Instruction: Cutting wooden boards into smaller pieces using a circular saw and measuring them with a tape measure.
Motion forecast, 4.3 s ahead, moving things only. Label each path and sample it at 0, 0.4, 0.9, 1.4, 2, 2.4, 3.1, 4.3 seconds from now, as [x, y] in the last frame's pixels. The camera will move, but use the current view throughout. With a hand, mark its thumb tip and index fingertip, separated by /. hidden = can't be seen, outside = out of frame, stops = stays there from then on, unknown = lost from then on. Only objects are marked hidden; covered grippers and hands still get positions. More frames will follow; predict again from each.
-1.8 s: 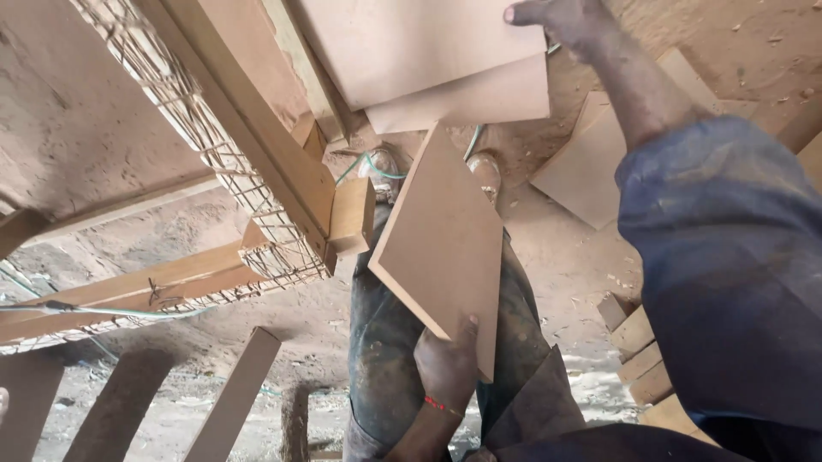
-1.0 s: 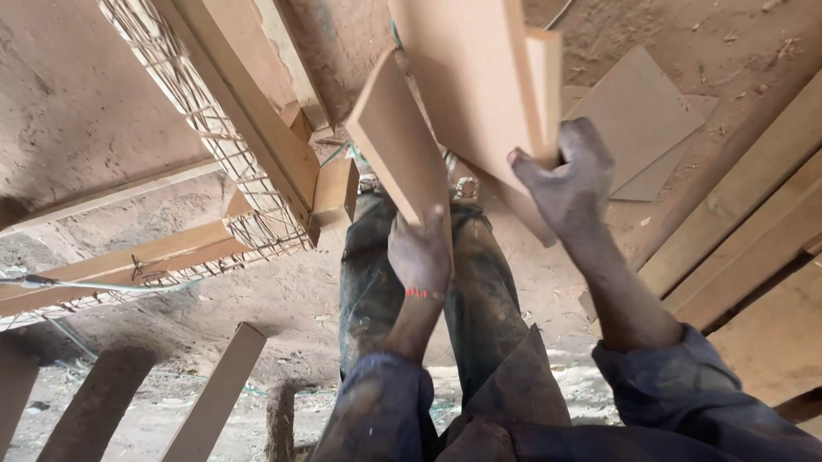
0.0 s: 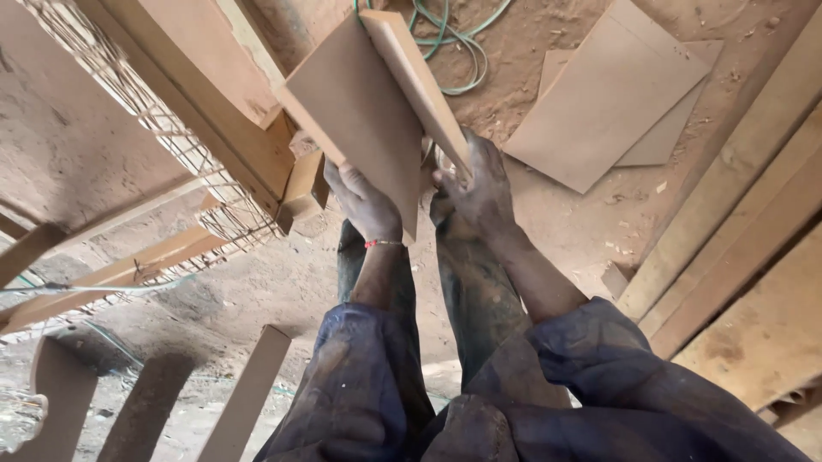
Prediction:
small plain MDF board: [357, 122] [351, 124] [341, 127] [274, 179] [222, 271] hidden hidden hidden
larger stained MDF boards: [417, 87] [444, 80] [399, 82] [419, 86] [385, 105] hidden hidden outside
left hand: [349, 159]/[329, 150] [353, 168]/[313, 170] [380, 171]/[338, 169] [447, 137]/[434, 123] [454, 204]/[454, 202] [325, 338]/[382, 309] outside outside
right hand: [445, 165]/[463, 127] [475, 142]/[487, 134] [441, 154]/[455, 137] [461, 135]/[478, 103] [446, 146]/[476, 107] outside outside outside

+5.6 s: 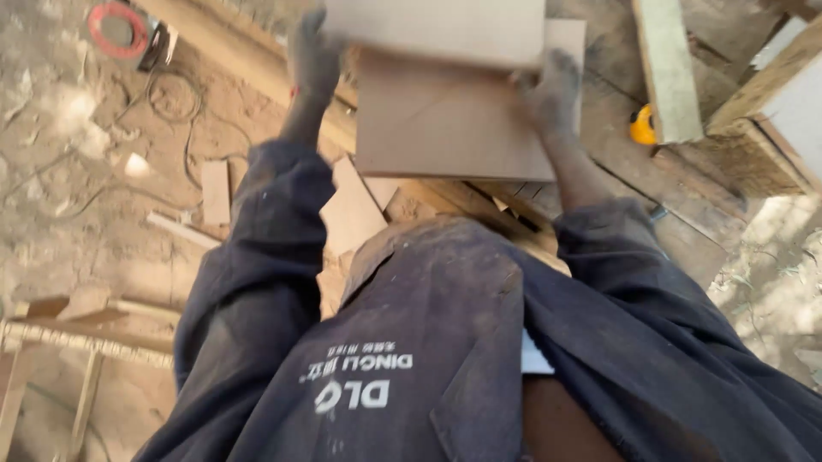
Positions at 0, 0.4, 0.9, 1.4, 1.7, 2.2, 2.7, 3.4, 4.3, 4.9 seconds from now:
small plain MDF board: [434, 23] outside stops
yellow tape measure: [643, 126] [643, 126] [648, 121] [470, 161] [427, 197] [420, 215] [441, 199] [462, 211] [444, 228] [349, 199]
left hand: [339, 53]/[323, 41] [347, 150]/[343, 158] [366, 158]/[366, 151] [443, 155]/[449, 144] [436, 167]/[443, 165] [417, 181]/[438, 173] [426, 178]/[426, 178] [431, 191]/[409, 198] [472, 183]/[467, 194] [364, 178]/[366, 183]
right hand: [520, 90]/[548, 73] [622, 139]/[638, 120] [650, 146]/[636, 126] [466, 176]/[479, 135] [442, 185]/[433, 164] [437, 192]/[435, 183] [411, 218]/[427, 168] [445, 217]/[448, 196] [455, 176]/[455, 188] [578, 161]/[558, 175]

